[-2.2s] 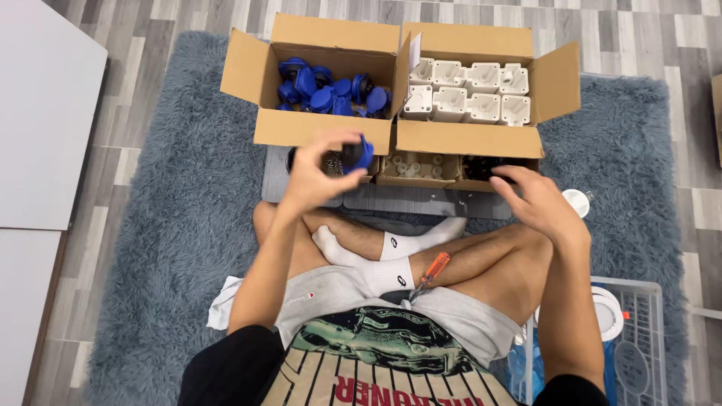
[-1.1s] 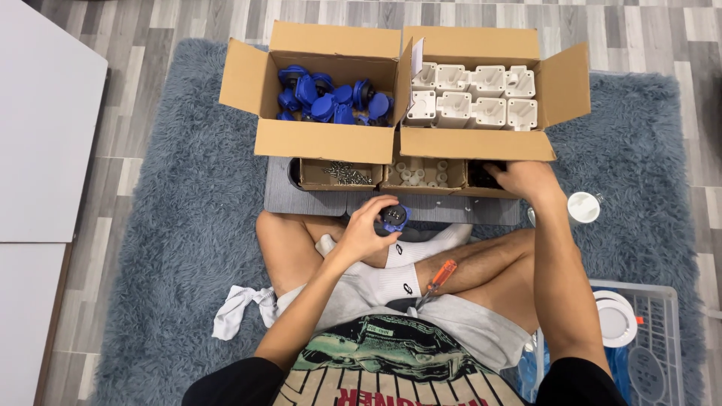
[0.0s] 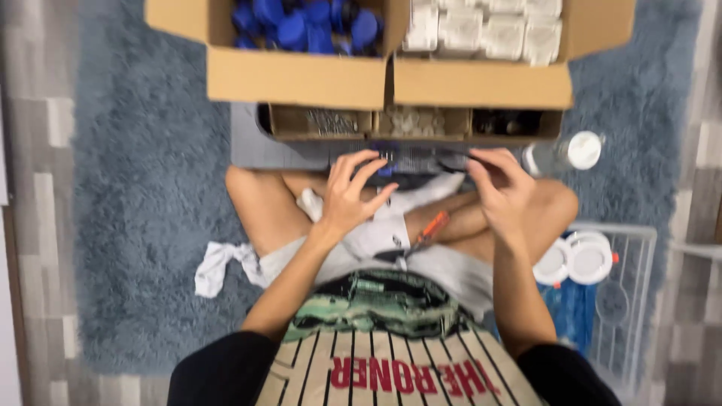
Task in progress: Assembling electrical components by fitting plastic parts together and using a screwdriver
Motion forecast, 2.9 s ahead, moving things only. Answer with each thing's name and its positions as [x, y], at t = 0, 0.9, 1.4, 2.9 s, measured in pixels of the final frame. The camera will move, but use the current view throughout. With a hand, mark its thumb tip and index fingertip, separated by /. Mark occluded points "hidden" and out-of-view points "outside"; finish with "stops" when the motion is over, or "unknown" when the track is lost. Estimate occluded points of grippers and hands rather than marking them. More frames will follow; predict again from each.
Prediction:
black rubber gasket: [453, 161] [392, 163] stops
left hand: [394, 184]/[386, 160] [381, 172]/[387, 174] [377, 172]/[383, 173] [384, 181]/[381, 180]
right hand: [468, 164]/[473, 154] [403, 181]/[405, 174] [404, 174]/[402, 173] [407, 178]/[403, 179]

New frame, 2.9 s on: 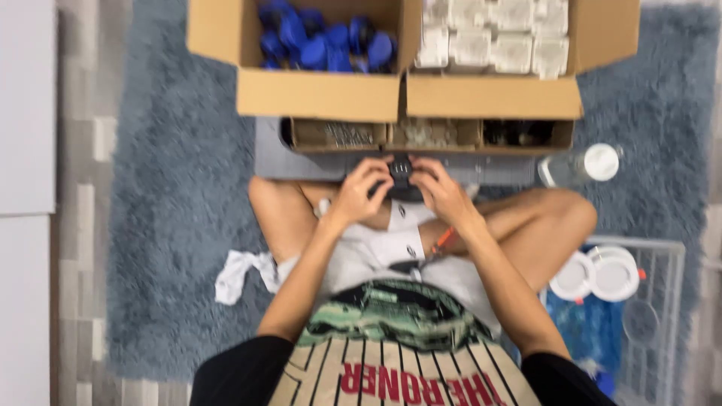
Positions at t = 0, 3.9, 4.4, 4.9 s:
blue-capped socket insert: [400, 173] [378, 143] [351, 179] [347, 180]
black rubber gasket: [400, 170] [379, 142] [351, 177] [347, 177]
white plastic socket housing: [433, 47] [433, 47] [433, 47] outside
left hand: [393, 182]/[390, 181] [395, 168]/[371, 128] [359, 205]/[338, 163] [357, 207]/[330, 166]
right hand: [416, 179]/[412, 180] outside outside [457, 6]/outside

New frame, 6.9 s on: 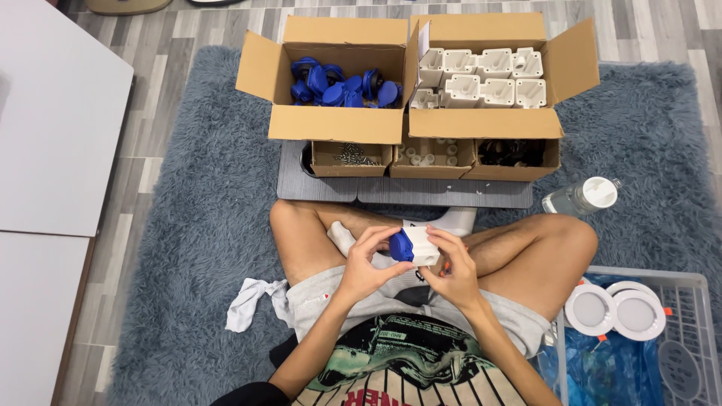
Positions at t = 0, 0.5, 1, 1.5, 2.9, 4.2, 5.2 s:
blue-capped socket insert: [400, 245] [404, 254] [379, 256] [367, 258] [363, 252] [382, 259] [415, 276]
white plastic socket housing: [422, 246] [421, 259] [397, 255] [383, 249] [382, 246] [389, 248] [414, 256]
left hand: [414, 267]/[400, 229] [417, 270]/[403, 238] [391, 255]/[395, 227] [376, 252]/[377, 233] [371, 244]/[373, 230] [399, 262]/[391, 239] [431, 283]/[424, 255]
right hand: [419, 258]/[429, 238] [407, 268]/[422, 243] [398, 277]/[399, 239] [407, 162]/[416, 158] [396, 255]/[399, 242] [407, 261]/[406, 257] [433, 241]/[413, 249]

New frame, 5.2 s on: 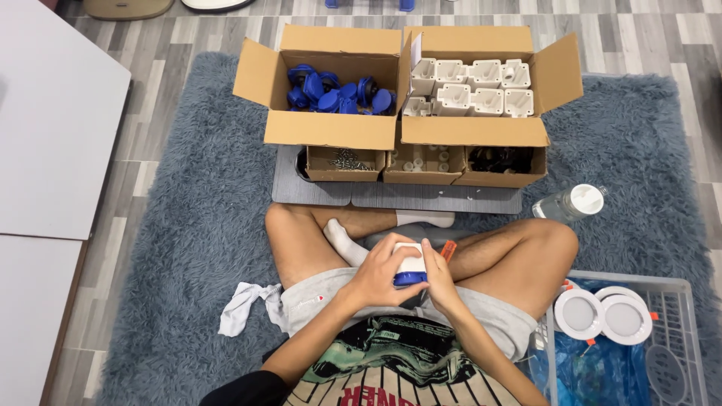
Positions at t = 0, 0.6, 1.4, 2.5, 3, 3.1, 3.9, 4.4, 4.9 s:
blue-capped socket insert: [411, 277] [392, 234] [394, 197] [393, 194] [392, 191] [392, 190] [395, 169] stops
white plastic socket housing: [410, 258] [406, 230] [400, 204] [391, 205] [390, 203] [389, 202] [393, 181] stops
small white cable grommet: hidden [414, 230] [409, 189] hidden hidden hidden hidden hidden hidden
orange-handled screwdriver: [448, 250] [440, 265] [425, 280] [358, 106] [336, 99] [346, 98] [459, 120] [482, 132] [490, 141]
left hand: [427, 284]/[420, 255] [412, 258]/[398, 214] [411, 211]/[393, 183] [406, 213]/[394, 186] [409, 212]/[394, 182] [409, 213]/[389, 182] [371, 167]/[374, 154] [352, 132]/[354, 126] [358, 144]/[359, 135]
right hand: [428, 244]/[408, 252] [424, 258]/[430, 248] [419, 291]/[421, 279] [415, 162]/[438, 145] [395, 158]/[409, 143] [401, 157]/[417, 142] [490, 159]/[517, 147] [506, 161]/[536, 150] [521, 159]/[548, 149]

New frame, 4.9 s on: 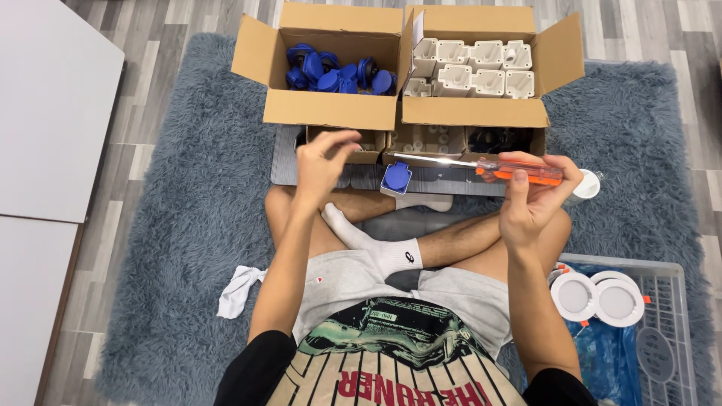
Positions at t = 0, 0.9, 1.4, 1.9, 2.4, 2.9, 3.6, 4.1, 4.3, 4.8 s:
white plastic socket housing: [394, 186] [394, 186] [394, 186] [391, 186] [391, 200] stops
orange-handled screwdriver: [499, 170] [492, 170] [494, 156] [485, 131] [470, 123] [436, 130] [424, 124] [415, 130] [418, 128] [412, 134]
small metal screw: hidden [386, 178] [383, 181] [404, 177] [412, 171] [401, 170] [400, 176] [399, 179] [400, 181] hidden
left hand: [357, 145]/[359, 137] [392, 184]/[387, 171] [406, 196]/[393, 162] [400, 193]/[385, 159] [408, 209]/[395, 179] stops
right hand: [523, 170]/[551, 160] [510, 166]/[543, 144] [507, 152]/[552, 113] [490, 127]/[528, 86] [470, 121]/[495, 86] [434, 126]/[442, 112] [403, 129]/[414, 87] [412, 146]/[402, 93] [400, 133]/[405, 95] [411, 150]/[397, 98]

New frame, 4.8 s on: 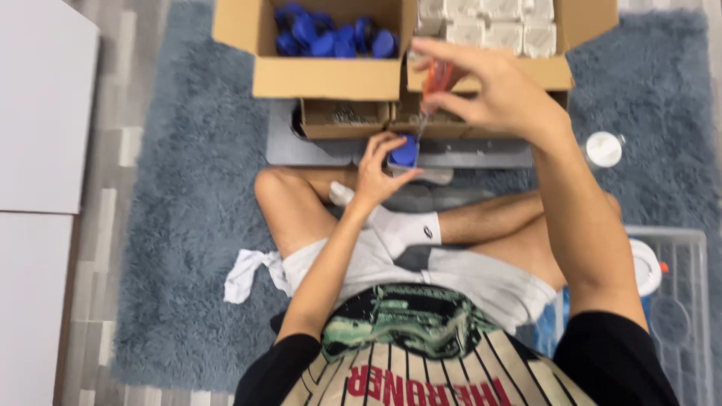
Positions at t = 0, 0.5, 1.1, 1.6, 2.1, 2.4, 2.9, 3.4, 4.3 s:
blue-capped socket insert: [403, 150] [405, 151] [411, 140] [410, 135] [408, 134] [409, 132] [408, 124] [405, 126] [401, 127]
white plastic socket housing: [400, 164] [402, 164] [408, 154] [407, 147] [405, 148] [406, 146] [405, 138] [403, 140] [398, 140]
orange-handled screwdriver: [433, 88] [423, 94] [429, 76] [425, 79] [430, 77] [432, 73] [428, 65] stops
left hand: [419, 171]/[403, 140] [421, 169]/[404, 139] [424, 164]/[409, 133] [422, 160]/[407, 129] [419, 158]/[403, 127] [421, 156]/[405, 125] [423, 147]/[406, 116] [421, 150]/[404, 118] [418, 148]/[400, 117]
right hand: [430, 108]/[415, 44] [424, 90]/[420, 86] [404, 67]/[427, 37] [417, 85]/[408, 35] [445, 85]/[415, 32] [422, 73]/[419, 30] [439, 72]/[412, 12] [412, 59]/[409, 16] [408, 72]/[430, 23]

